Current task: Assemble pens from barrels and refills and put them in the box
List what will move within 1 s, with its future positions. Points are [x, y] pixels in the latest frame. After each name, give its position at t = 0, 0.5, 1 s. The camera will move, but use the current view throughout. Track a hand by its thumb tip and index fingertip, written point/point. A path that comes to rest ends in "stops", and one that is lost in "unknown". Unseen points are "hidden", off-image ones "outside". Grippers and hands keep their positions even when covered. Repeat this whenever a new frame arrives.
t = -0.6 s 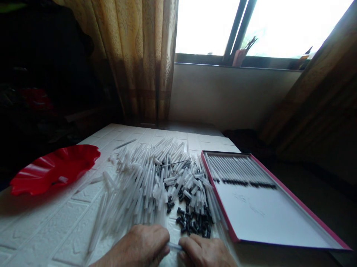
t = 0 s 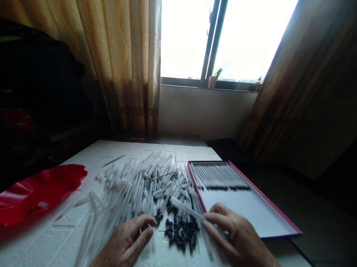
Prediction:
clear capped pen: [191, 211] [200, 175] [196, 174]
left hand: [153, 228]/[156, 232] [147, 224]/[152, 219] [142, 216]/[147, 214]
right hand: [203, 217]/[200, 226] [202, 177]/[204, 175] [197, 179]/[200, 176]

